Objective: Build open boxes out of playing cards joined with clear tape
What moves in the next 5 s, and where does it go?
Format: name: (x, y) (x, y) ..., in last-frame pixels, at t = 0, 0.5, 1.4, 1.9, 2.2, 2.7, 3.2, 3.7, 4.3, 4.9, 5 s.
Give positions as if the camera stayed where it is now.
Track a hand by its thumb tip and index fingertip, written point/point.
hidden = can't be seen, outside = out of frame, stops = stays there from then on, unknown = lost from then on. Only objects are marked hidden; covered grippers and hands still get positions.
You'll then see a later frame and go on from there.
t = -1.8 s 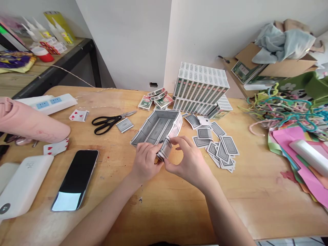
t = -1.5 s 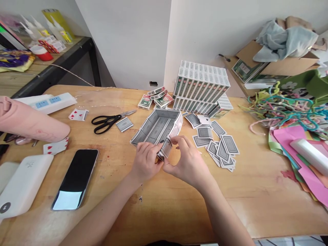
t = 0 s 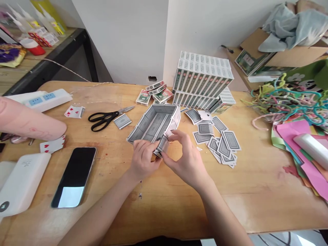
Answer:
left hand: (159, 150)/(160, 143) (159, 151)/(159, 143) (160, 151)/(161, 145) (158, 150)/(161, 144) (159, 150)/(163, 145) (160, 150)/(163, 147) (160, 151)/(163, 148) (158, 151)/(161, 146) (158, 152)/(159, 143) (157, 149)/(155, 141) (157, 149)/(154, 140)
right hand: (166, 153)/(171, 133) (164, 152)/(164, 142) (165, 152)/(167, 142) (165, 152)/(168, 143) (165, 152)/(168, 144) (166, 152)/(169, 146) (167, 152)/(169, 148) (165, 152)/(167, 148) (164, 153)/(164, 144) (162, 152)/(162, 140) (161, 152)/(162, 140)

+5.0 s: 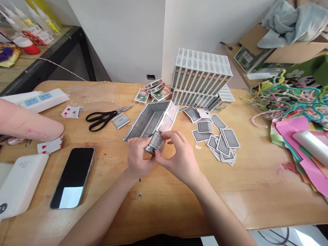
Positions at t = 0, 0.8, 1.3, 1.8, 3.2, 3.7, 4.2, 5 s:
left hand: (156, 148)/(152, 140) (154, 149)/(143, 136) (155, 149)/(140, 135) (154, 149)/(139, 135) (156, 150)/(143, 136) (156, 151)/(140, 135) (156, 152)/(141, 137) (157, 152)/(145, 139)

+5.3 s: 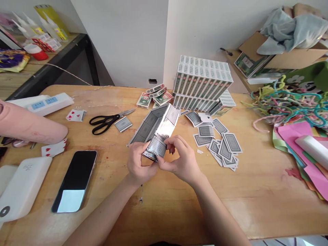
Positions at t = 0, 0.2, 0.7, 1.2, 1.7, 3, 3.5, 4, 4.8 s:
left hand: (159, 157)/(149, 144) (160, 158)/(151, 146) (161, 158)/(152, 146) (162, 158)/(159, 149) (159, 158)/(161, 152) (163, 165)/(170, 151) (166, 164)/(170, 151) (166, 163)/(170, 151) (162, 161)/(169, 149)
right hand: (160, 156)/(164, 148) (159, 156)/(164, 148) (157, 155)/(160, 145) (163, 157)/(165, 149) (166, 157)/(171, 152) (169, 162)/(170, 154) (167, 162)/(168, 154) (166, 162)/(168, 155) (167, 162)/(170, 159)

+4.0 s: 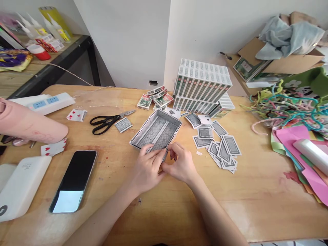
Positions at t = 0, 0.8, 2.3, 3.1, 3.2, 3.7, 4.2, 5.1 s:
open box made of playing cards: (156, 132) (156, 131) (155, 128) (164, 132) (165, 133) (163, 137) (161, 132) (167, 134)
left hand: (165, 164)/(170, 152) (161, 162)/(169, 150) (154, 153)/(160, 141) (150, 150)/(150, 132) (151, 151)/(151, 133) (139, 133)/(142, 126) (136, 145)/(141, 134) (140, 146)/(147, 136)
right hand: (166, 163)/(167, 156) (166, 163)/(169, 160) (161, 161)/(166, 150) (162, 159)/(169, 151) (162, 160)/(170, 153) (165, 145)/(172, 142) (171, 137)/(176, 130) (178, 142)/(177, 134)

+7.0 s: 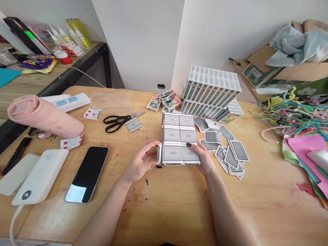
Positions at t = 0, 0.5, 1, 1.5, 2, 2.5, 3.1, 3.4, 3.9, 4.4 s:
open box made of playing cards: (179, 139) (179, 140) (180, 139) (180, 139) (181, 139) (183, 139) (185, 135) (183, 137) (183, 138) (183, 140)
left hand: (160, 163)/(162, 144) (161, 163)/(162, 144) (159, 154)/(159, 144) (161, 148)/(161, 157) (162, 147)/(157, 159) (164, 153)/(162, 162) (187, 164)/(184, 144) (186, 164)/(183, 144) (181, 162)/(179, 145) (184, 166)/(178, 149)
right hand: (188, 145)/(186, 140) (188, 145)/(187, 138) (187, 144)/(188, 139) (188, 144)/(189, 139) (189, 143)/(191, 139) (191, 143)/(192, 139) (198, 143)/(188, 140) (197, 143)/(187, 142) stops

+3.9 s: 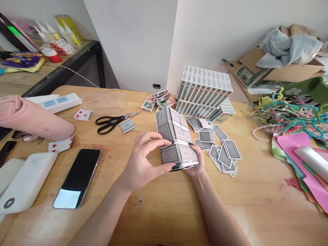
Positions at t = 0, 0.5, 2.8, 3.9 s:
open box made of playing cards: (176, 139) (176, 141) (173, 143) (172, 146)
left hand: (174, 163)/(171, 146) (176, 166)/(171, 150) (164, 169)/(163, 166) (165, 170)/(161, 167)

